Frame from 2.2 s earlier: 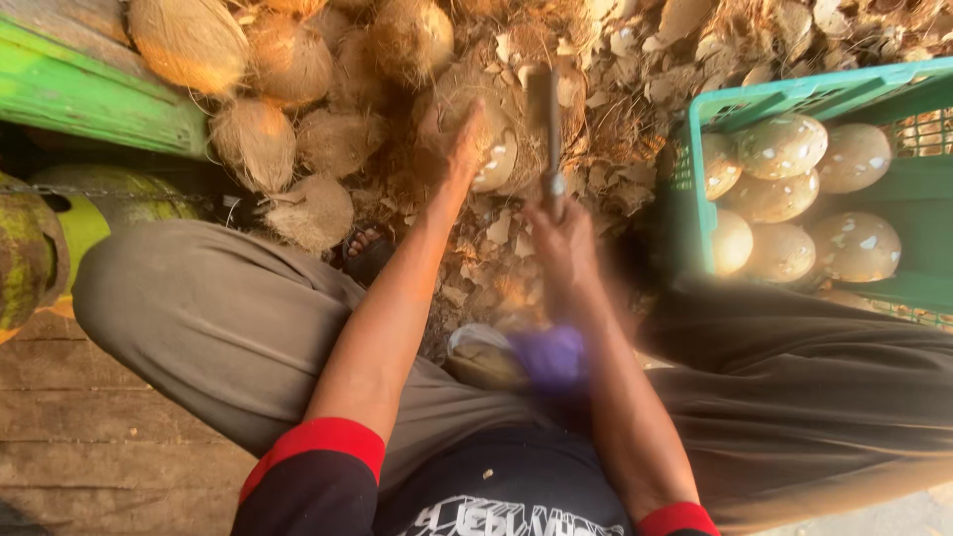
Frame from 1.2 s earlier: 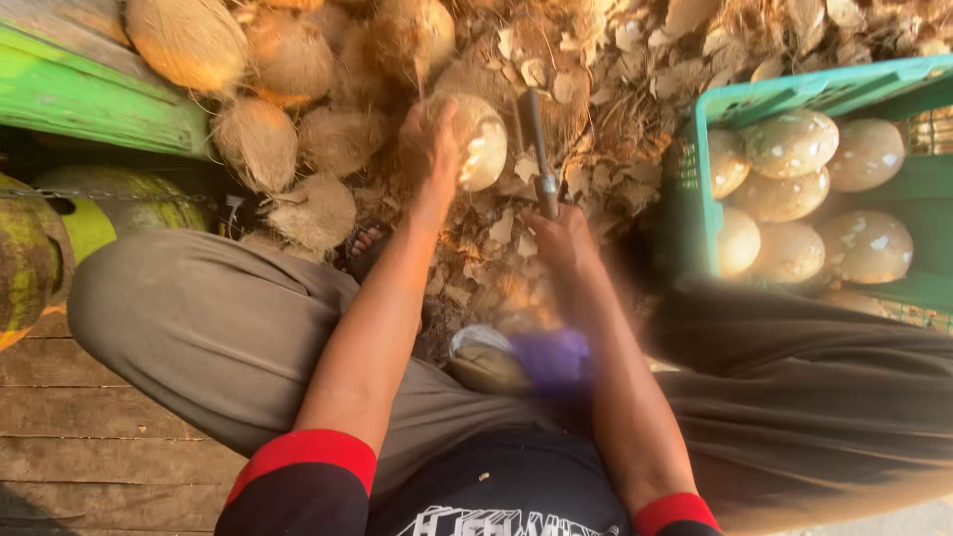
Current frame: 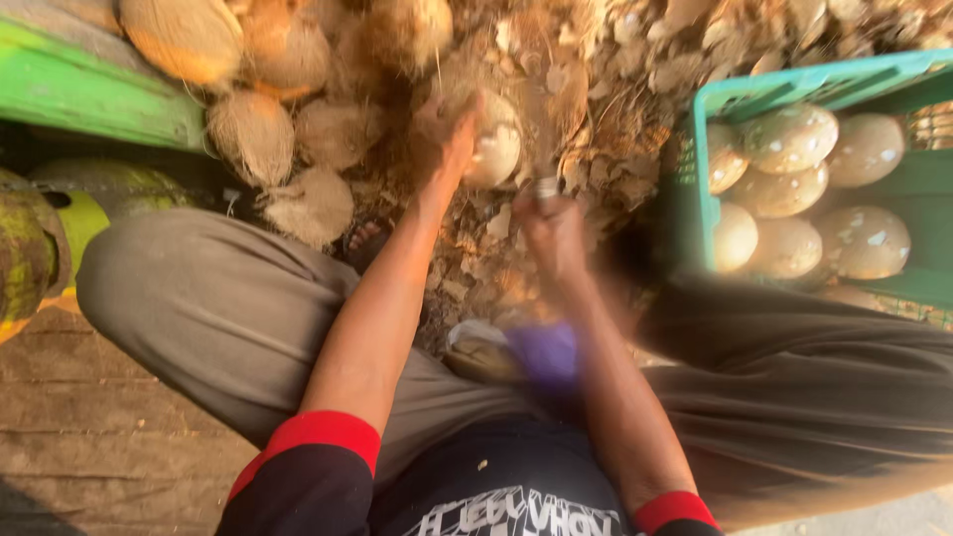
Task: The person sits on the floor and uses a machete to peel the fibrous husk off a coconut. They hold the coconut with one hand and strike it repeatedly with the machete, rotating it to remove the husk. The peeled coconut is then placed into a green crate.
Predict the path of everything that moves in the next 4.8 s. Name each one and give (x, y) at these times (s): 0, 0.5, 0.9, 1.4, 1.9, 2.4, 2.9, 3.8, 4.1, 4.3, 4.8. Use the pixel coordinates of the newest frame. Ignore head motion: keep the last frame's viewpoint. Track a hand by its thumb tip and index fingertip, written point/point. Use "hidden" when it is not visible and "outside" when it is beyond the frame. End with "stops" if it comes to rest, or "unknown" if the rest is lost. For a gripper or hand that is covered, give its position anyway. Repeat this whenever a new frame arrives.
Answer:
machete: (542, 131) (546, 143) (533, 130) (525, 156) (563, 129) (528, 154) (539, 117) (515, 151) (537, 122) (522, 154) (543, 135)
left hand: (470, 87)/(459, 108) (479, 106)/(453, 102) (465, 110)/(444, 105) (470, 110)/(448, 110) (476, 110)/(445, 92) (461, 109)/(435, 102) (461, 107)/(434, 108) (459, 99)/(432, 112) (460, 98)/(433, 116) (460, 94)/(437, 112) (461, 97)/(445, 99)
right hand: (531, 200)/(531, 222) (524, 201)/(527, 209) (518, 193)/(528, 216) (518, 213)/(522, 229) (537, 187)/(543, 194) (506, 203)/(515, 220) (513, 214)/(519, 232) (513, 207)/(514, 222) (516, 201)/(530, 211) (513, 206)/(515, 215) (524, 201)/(529, 206)

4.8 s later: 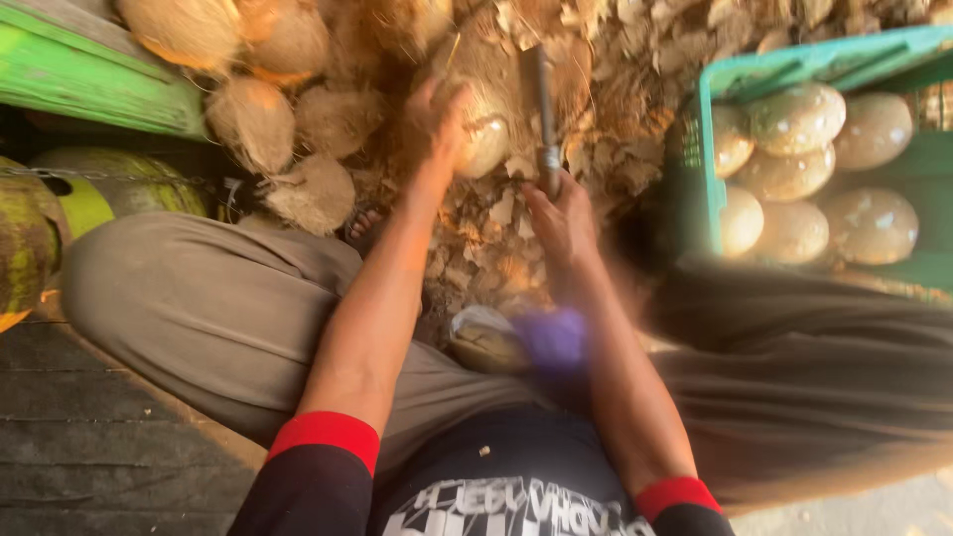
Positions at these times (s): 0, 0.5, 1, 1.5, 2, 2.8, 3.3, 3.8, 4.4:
partly shelled coconut: (468, 128) (463, 122) (464, 126) (452, 126) (465, 132) (468, 131) (461, 138) (451, 134) (450, 136)
machete: (545, 119) (563, 73) (534, 112) (555, 89) (534, 101) (529, 107) (517, 141) (509, 129) (516, 108)
left hand: (462, 82)/(446, 84) (450, 73)/(446, 90) (452, 65)/(446, 84) (438, 78)/(430, 102) (449, 81)/(446, 103) (448, 85)/(452, 112) (439, 83)/(413, 101) (440, 101)/(432, 103) (434, 76)/(431, 97)
right hand: (526, 186)/(532, 191) (527, 176)/(528, 190) (516, 184)/(515, 192) (520, 164)/(537, 194) (512, 186)/(519, 199) (519, 183)/(525, 200) (509, 202)/(517, 219) (502, 186)/(509, 203) (507, 184)/(522, 183)

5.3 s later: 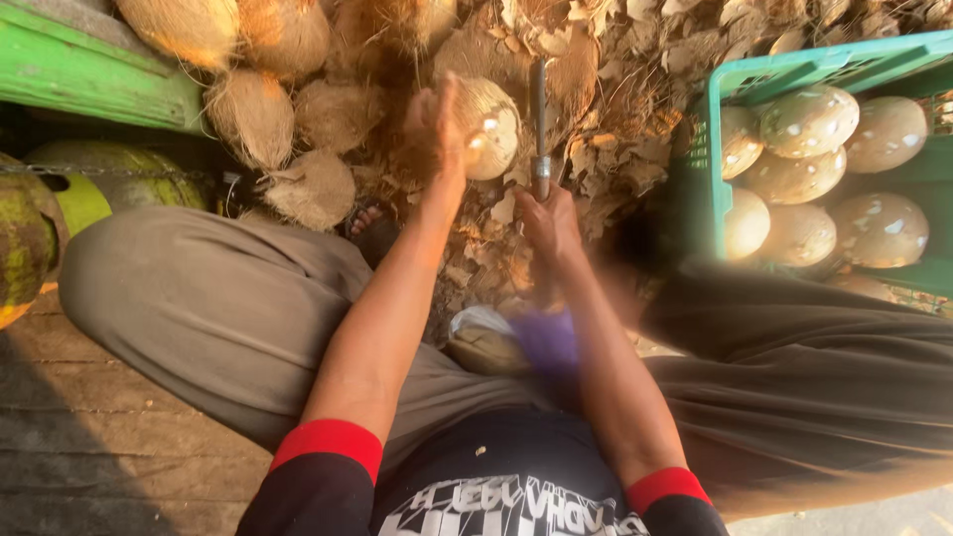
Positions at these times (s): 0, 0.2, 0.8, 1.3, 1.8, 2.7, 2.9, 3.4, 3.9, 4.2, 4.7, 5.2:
machete: (541, 127) (556, 99) (539, 131) (553, 94) (589, 75) (522, 125) (520, 132) (546, 101) (533, 127) (516, 126) (626, 73) (533, 133)
left hand: (447, 80)/(444, 101) (468, 80)/(453, 92) (449, 74)/(445, 99) (463, 64)/(453, 92) (460, 61)/(455, 95) (449, 63)/(448, 97) (448, 64)/(435, 91) (464, 85)/(436, 79) (473, 93)/(443, 60) (454, 98)/(432, 71) (470, 93)/(441, 86) (459, 81)/(437, 102)
right hand: (518, 189)/(527, 204) (530, 182)/(534, 198) (524, 191)/(529, 198) (526, 173)/(526, 182) (530, 171)/(529, 189) (511, 171)/(513, 187) (512, 190)/(514, 202) (523, 174)/(533, 190) (510, 184)/(509, 192) (504, 189)/(505, 203) (536, 162)/(557, 185) (516, 185)/(526, 199)

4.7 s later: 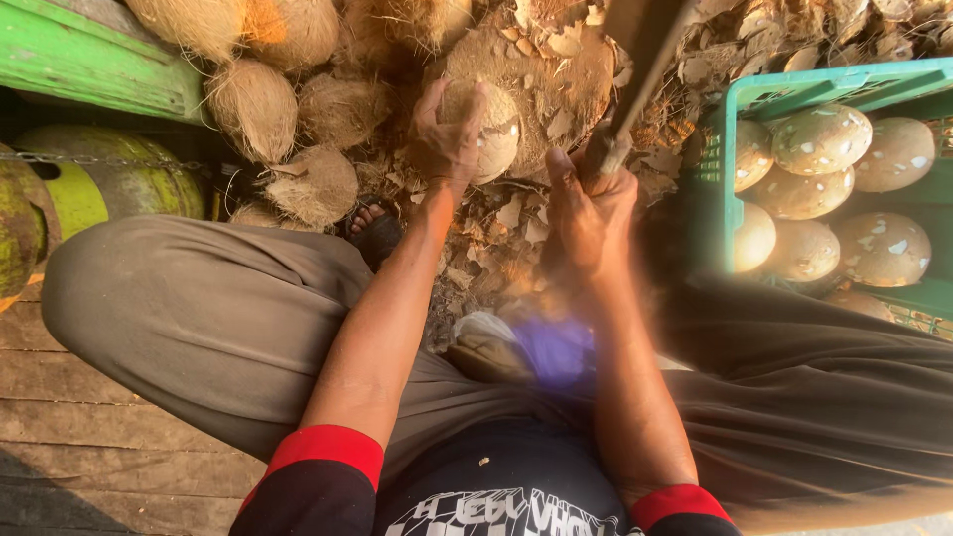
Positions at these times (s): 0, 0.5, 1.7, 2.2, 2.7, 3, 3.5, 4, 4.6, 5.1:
partly shelled coconut: (475, 132) (470, 130) (463, 128) (466, 130) (474, 126) (466, 126) (468, 133) (465, 136) (453, 127) (473, 126)
machete: (643, 82) (541, 136) (519, 144) (517, 140) (542, 133) (550, 117) (578, 93) (563, 102) (561, 129) (569, 96)
left hand: (479, 93)/(449, 84) (468, 80)/(444, 100) (469, 89)/(442, 93) (468, 88)/(441, 98) (466, 75)/(440, 86) (469, 84)/(442, 84) (480, 118)/(447, 94) (473, 114)/(453, 95) (474, 107)/(420, 97) (478, 77)/(465, 72)
right hand: (546, 168)/(567, 192) (522, 188)/(531, 203) (513, 208)/(513, 216) (508, 193)/(515, 195) (523, 201)/(531, 206) (534, 202)/(539, 204) (535, 184)/(531, 195) (530, 191)/(532, 194) (541, 195)/(536, 201) (541, 185)/(544, 196)

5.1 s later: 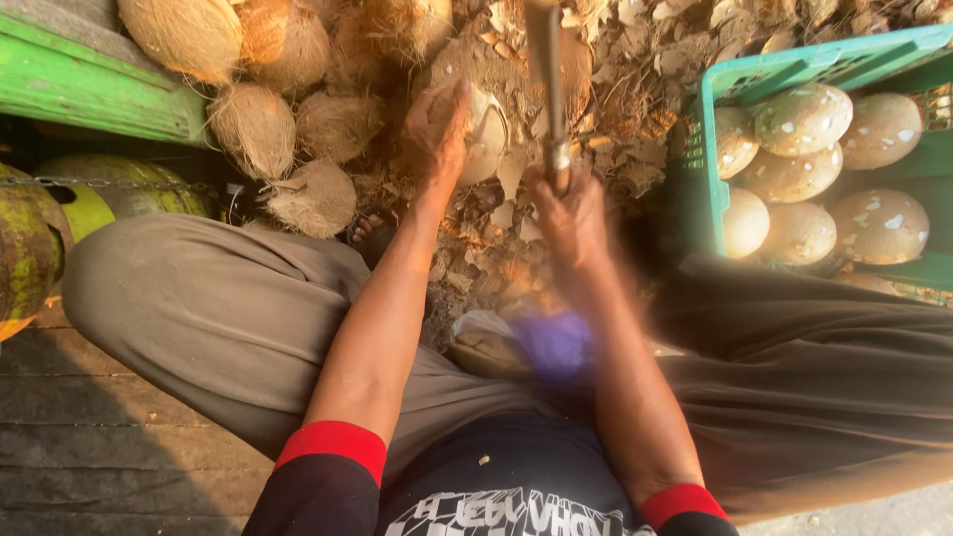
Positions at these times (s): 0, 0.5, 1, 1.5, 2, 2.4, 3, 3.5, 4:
machete: (552, 97) (532, 127) (531, 132) (544, 101) (544, 130) (586, 84) (505, 133) (508, 127) (520, 141)
left hand: (466, 86)/(454, 83) (466, 85)/(459, 84) (465, 92)/(459, 93) (465, 94)/(458, 99) (455, 99)/(437, 97) (448, 98)/(436, 97) (444, 89)/(447, 99) (461, 94)/(446, 98) (460, 97)/(445, 99)
right hand: (532, 184)/(536, 194) (518, 187)/(520, 200) (514, 208)/(520, 221) (515, 188)/(520, 209) (528, 198)/(538, 192) (541, 179)/(549, 187) (512, 185)/(512, 197) (516, 192)/(522, 208) (530, 193)/(527, 193)

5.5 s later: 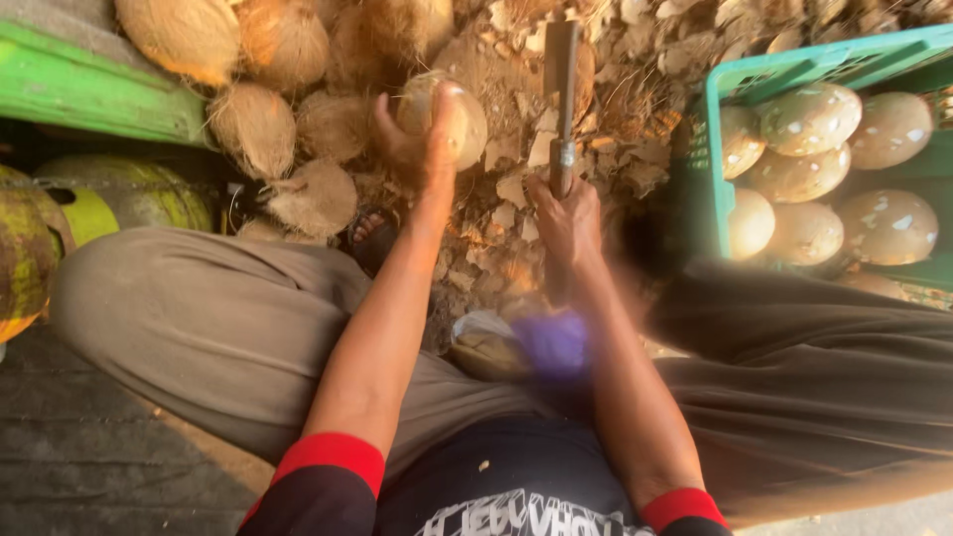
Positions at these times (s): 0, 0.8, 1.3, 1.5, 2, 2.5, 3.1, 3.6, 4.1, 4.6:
partly shelled coconut: (442, 124) (458, 137) (465, 135) (466, 132) (465, 133) (466, 133) (466, 139) (462, 140) stops
machete: (563, 104) (555, 96) (519, 122) (591, 81) (514, 120) (534, 120) (518, 116) (525, 131) (515, 126) (513, 148)
left hand: (444, 88)/(405, 85) (444, 73)/(436, 105) (447, 71)/(449, 96) (445, 71)/(454, 102) (440, 72)/(457, 98) (446, 76)/(454, 102) (442, 87)/(446, 113) (441, 90)/(443, 113) (463, 109)/(438, 89) (468, 110)/(437, 97)
right hand: (531, 183)/(540, 202) (529, 182)/(537, 200) (515, 186)/(530, 213) (525, 173)/(536, 206) (522, 191)/(530, 201) (519, 191)/(536, 204) (522, 198)/(534, 224) (520, 207)/(534, 225) (509, 203)/(515, 218) (513, 204)/(517, 217)

